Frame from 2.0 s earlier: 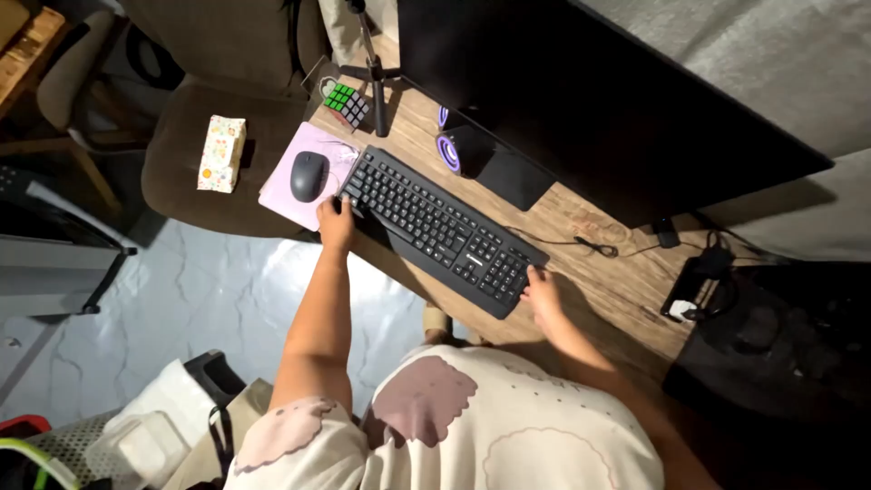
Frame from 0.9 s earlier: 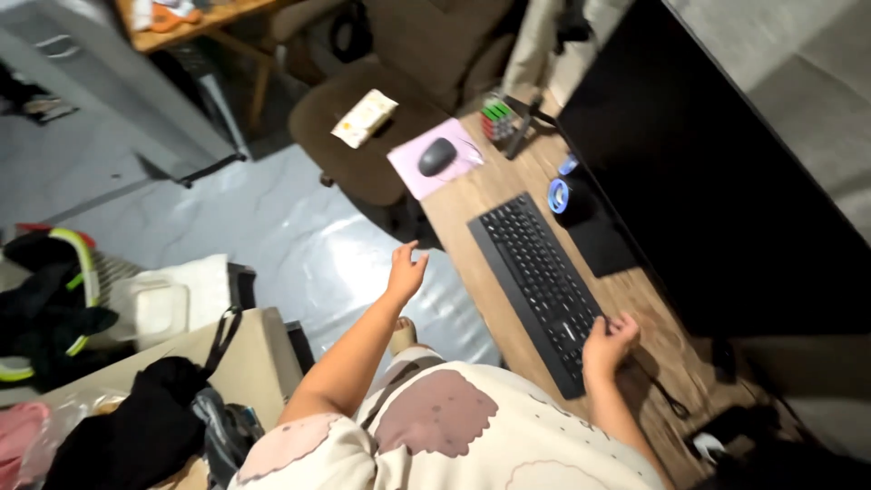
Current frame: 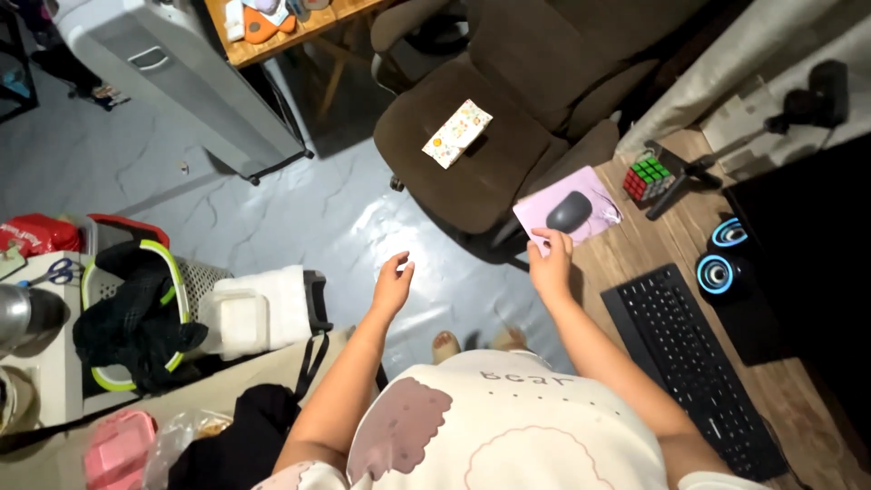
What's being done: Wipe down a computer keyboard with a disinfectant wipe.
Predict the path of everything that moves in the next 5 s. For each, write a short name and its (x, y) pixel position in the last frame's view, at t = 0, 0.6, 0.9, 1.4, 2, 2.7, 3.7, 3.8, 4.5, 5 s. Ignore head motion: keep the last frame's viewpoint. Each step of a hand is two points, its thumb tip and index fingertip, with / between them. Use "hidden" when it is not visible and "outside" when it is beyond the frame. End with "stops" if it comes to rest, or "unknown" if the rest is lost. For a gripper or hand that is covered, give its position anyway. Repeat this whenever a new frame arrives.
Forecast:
colorful patterned pack of wipes: (457, 133) (457, 133) (457, 133) (457, 133) (471, 122) (450, 112) (448, 105) (449, 106) (445, 101) (445, 97)
left hand: (412, 263)/(407, 251) (405, 213)/(398, 201) (394, 180)/(389, 169) (398, 103)/(400, 93) (426, 114)/(437, 99) (425, 113)/(439, 98) stops
right hand: (532, 242)/(537, 231) (500, 187)/(503, 177) (481, 168)/(486, 158) (436, 128)/(443, 122) (436, 124)/(446, 103) (442, 79)/(442, 72) (440, 84)/(439, 77) stops

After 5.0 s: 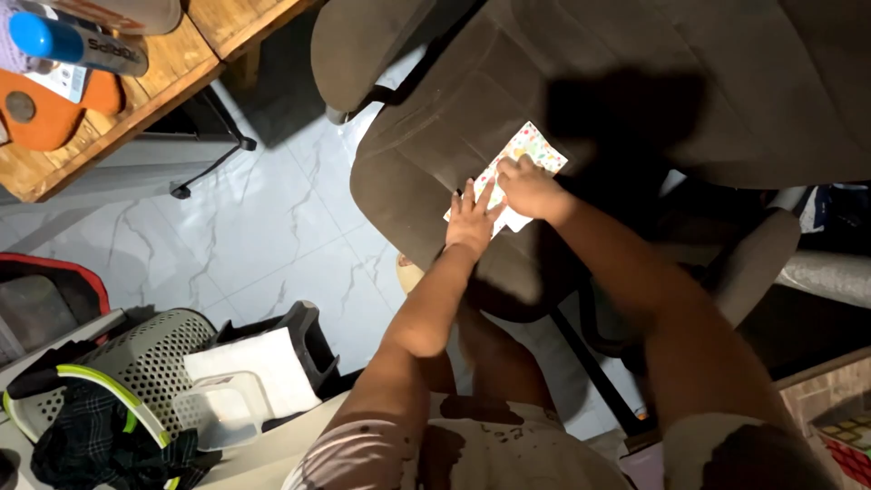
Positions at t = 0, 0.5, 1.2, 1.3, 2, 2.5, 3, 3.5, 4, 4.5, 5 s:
white disinfectant wipe: hidden (532, 174) (512, 191) (510, 189) (511, 193) (519, 208) (553, 243) (594, 309) (624, 314) (666, 333) (680, 324)
colorful patterned pack of wipes: (506, 178) (502, 174) (381, 43) stops
left hand: (487, 220)/(505, 197) (489, 220)/(505, 195) (488, 176)/(494, 178) (487, 171)/(494, 170) (481, 165)/(486, 164) (514, 195)/(499, 168) (500, 245)/(507, 197) (551, 318)/(611, 248) (588, 301)/(655, 245) (629, 328)/(702, 298) (665, 365)/(756, 340)
right hand: (509, 194)/(506, 180) (554, 172)/(551, 164) (535, 170)/(537, 169) (532, 169)/(535, 169) (534, 182)/(528, 178) (552, 176)/(538, 176) (616, 214)/(597, 205) (670, 310)/(648, 283) (672, 333)/(661, 313) (691, 361)/(666, 330) (681, 331)/(664, 304)

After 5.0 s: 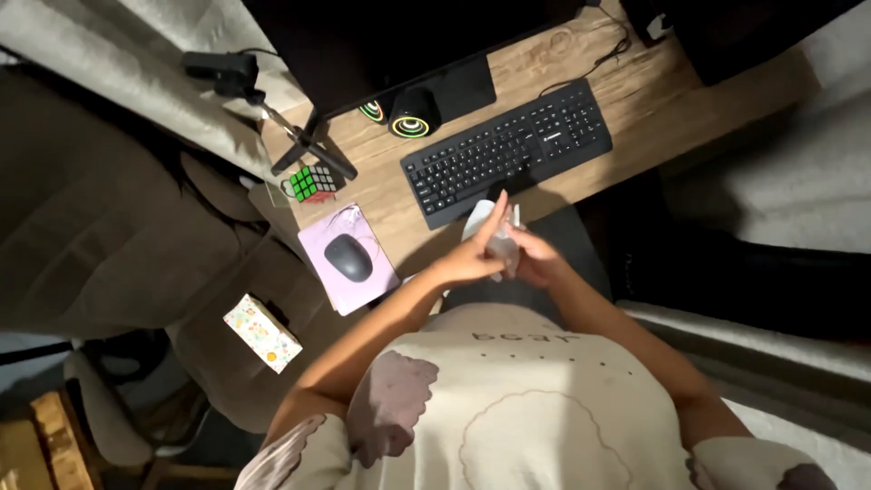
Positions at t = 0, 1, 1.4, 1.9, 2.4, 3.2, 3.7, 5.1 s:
black computer keyboard: (506, 151) (534, 159) (542, 161) stops
white disinfectant wipe: (490, 231) (682, 119) (631, 137) (646, 81) (622, 114) (636, 115) (647, 97) (649, 136)
left hand: (502, 264)/(502, 193) (495, 225)/(433, 210) (503, 227)/(438, 209) stops
right hand: (512, 221)/(488, 226) (692, 124)/(677, 124) (619, 164)/(616, 139) (634, 111)/(635, 79) (601, 141)/(595, 115) (621, 135)/(613, 113) (637, 120)/(634, 90) (635, 166)/(629, 134)

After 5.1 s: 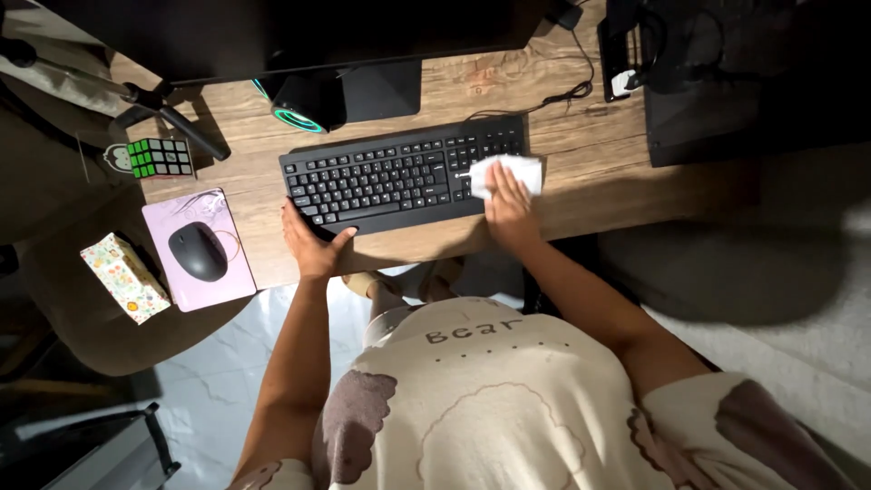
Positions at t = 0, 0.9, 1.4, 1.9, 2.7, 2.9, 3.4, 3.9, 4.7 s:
white disinfectant wipe: (506, 174) (502, 172) (504, 181) (500, 165) (500, 154) (509, 134) (528, 196) (512, 200) (527, 158)
right hand: (488, 200)/(489, 167) (482, 194)/(483, 161) (487, 207)/(486, 173) (480, 183)/(482, 148) (477, 171)/(479, 136) (492, 148)/(493, 114) (510, 214)/(513, 183) (508, 224)/(497, 195) (524, 152)/(531, 145)

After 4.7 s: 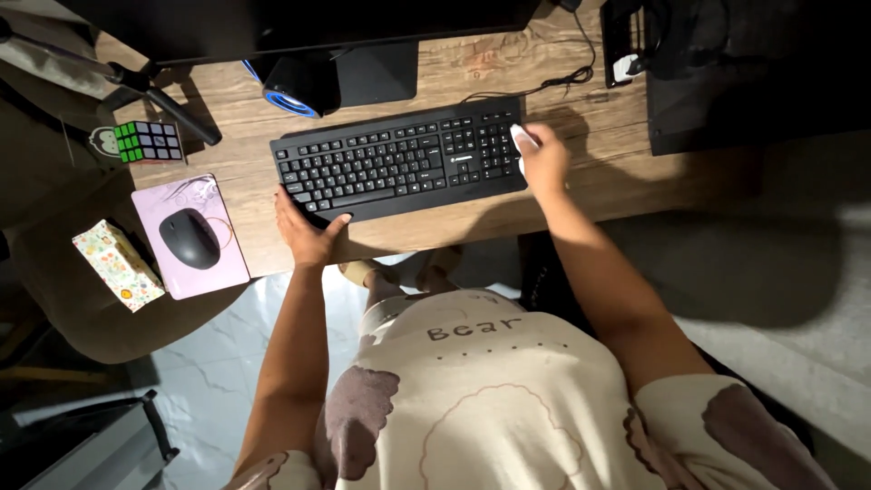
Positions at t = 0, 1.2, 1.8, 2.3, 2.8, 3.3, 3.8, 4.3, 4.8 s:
white disinfectant wipe: (523, 144) (515, 151) (524, 203) (519, 205) (515, 184) (514, 144) (531, 141) (505, 147) (504, 150)
right hand: (520, 137)/(527, 130) (513, 143)/(516, 140) (519, 179)/(528, 179) (510, 179)/(517, 179) (506, 153)/(513, 153) (507, 120)/(512, 115) (534, 139)/(530, 137) (505, 146)/(501, 142) (509, 149)/(503, 149)

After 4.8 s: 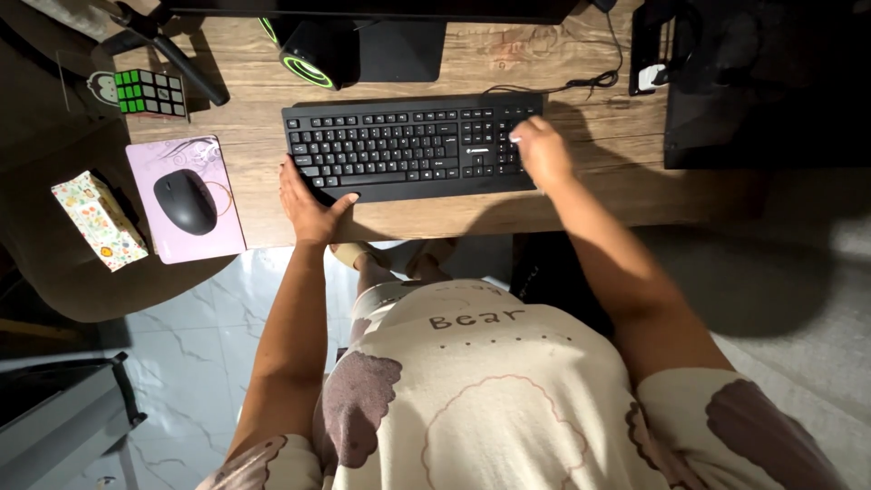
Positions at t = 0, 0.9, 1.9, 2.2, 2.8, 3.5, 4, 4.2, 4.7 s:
white disinfectant wipe: (516, 137) (519, 143) (545, 158) (510, 158) (515, 178) (527, 145) (529, 135) (512, 138) (525, 127)
right hand: (520, 138)/(515, 136) (528, 144)/(519, 143) (554, 157)/(543, 153) (519, 158)/(507, 156) (520, 178)/(514, 177) (538, 129)/(524, 125) (539, 134)/(536, 127) (524, 120)/(527, 113) (470, 149)/(514, 112)

